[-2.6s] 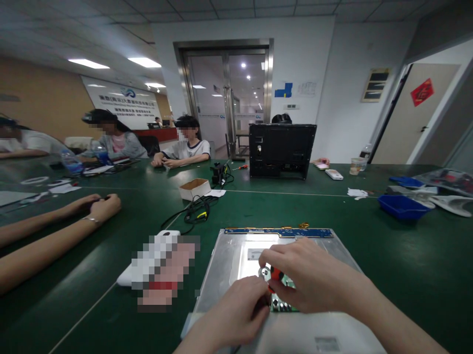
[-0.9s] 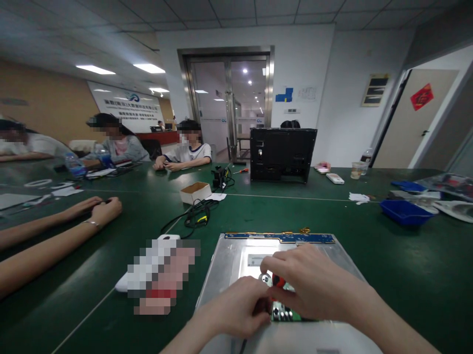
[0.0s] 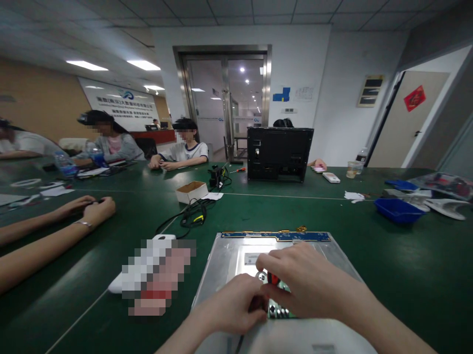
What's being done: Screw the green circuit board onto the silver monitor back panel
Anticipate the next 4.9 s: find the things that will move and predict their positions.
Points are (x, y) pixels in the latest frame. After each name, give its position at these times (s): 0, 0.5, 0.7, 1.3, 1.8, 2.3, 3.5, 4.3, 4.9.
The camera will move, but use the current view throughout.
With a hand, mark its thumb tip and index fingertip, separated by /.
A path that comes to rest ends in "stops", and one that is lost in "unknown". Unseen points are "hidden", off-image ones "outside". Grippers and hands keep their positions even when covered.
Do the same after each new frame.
orange and black screwdriver: (273, 280) (273, 281) (272, 282) (273, 278) (273, 279) (273, 280) (314, 233) (324, 272) (321, 276)
left hand: (260, 318)/(266, 320) (260, 319)/(262, 320) (259, 320)/(262, 320) (254, 318)/(258, 321) (257, 315)/(261, 317) (255, 317)/(261, 318) (251, 295)/(253, 294) (236, 297)/(238, 268) (227, 288)/(229, 263)
right hand: (268, 288)/(269, 282) (267, 289)/(270, 283) (272, 287)/(269, 282) (268, 286)/(270, 278) (269, 290)/(273, 283) (270, 287)/(271, 281) (304, 236)/(312, 241) (322, 272)/(313, 265) (319, 275)/(310, 268)

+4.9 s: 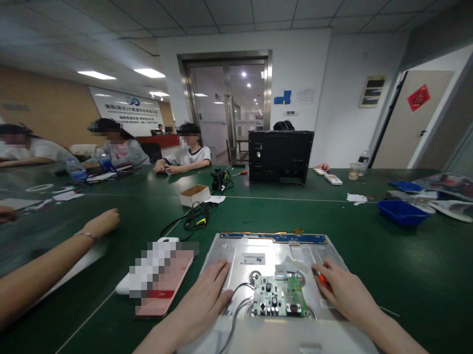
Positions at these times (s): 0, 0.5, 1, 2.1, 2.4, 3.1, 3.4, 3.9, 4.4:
orange and black screwdriver: (322, 279) (321, 279) (323, 277) (325, 228) (323, 228) (322, 228) (321, 228) (319, 229) (312, 235)
left hand: (229, 291)/(230, 266) (252, 266)/(253, 256) (258, 259)/(263, 262) (251, 243)/(255, 245) (272, 259)/(276, 261) (292, 276)/(301, 284) (294, 277)/(301, 284) (295, 278)/(303, 283) (295, 277)/(300, 278)
right hand: (320, 278)/(311, 271) (319, 281)/(310, 272) (319, 276)/(312, 272) (316, 203)/(312, 219) (313, 205)/(311, 220) (312, 206)/(312, 219) (311, 207)/(311, 220) (308, 210)/(309, 221) (300, 221)/(303, 231)

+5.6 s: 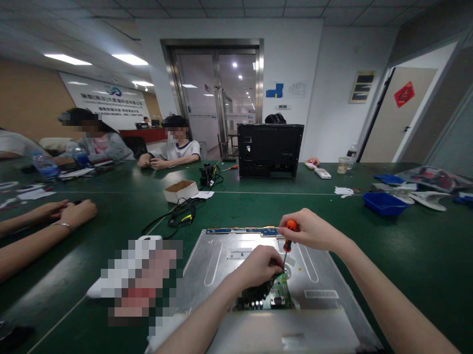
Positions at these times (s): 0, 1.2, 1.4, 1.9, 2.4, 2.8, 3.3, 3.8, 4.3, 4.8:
right hand: (279, 231)/(284, 239) (284, 242)/(288, 237) (293, 241)/(287, 238) (292, 242)/(287, 239) (291, 241)/(282, 235) (288, 244)/(286, 238) (281, 241)/(289, 237) (283, 237)/(288, 235) (288, 242)/(287, 237) (283, 242)/(288, 239)

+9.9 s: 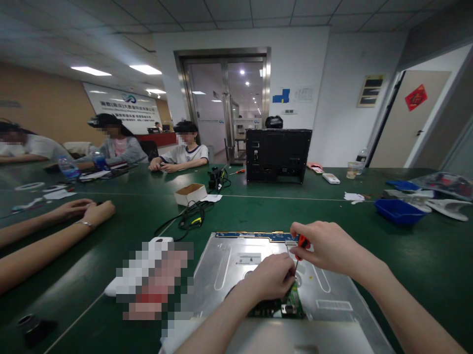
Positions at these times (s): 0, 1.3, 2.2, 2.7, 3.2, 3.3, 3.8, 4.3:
orange and black screwdriver: (301, 249) (303, 244) (306, 243) (307, 242) (312, 246) (318, 250) (328, 267) (319, 278)
left hand: (290, 279)/(291, 280) (247, 254)/(250, 255) (254, 265)/(262, 267) (285, 287)/(287, 288) (303, 319)/(302, 321) (303, 321)/(303, 322) stops
right hand: (297, 247)/(297, 243) (302, 238)/(300, 236) (306, 237)/(304, 235) (307, 236)/(306, 234) (311, 242)/(309, 239) (317, 246)/(315, 242) (328, 265)/(321, 260) (322, 281)/(317, 277)

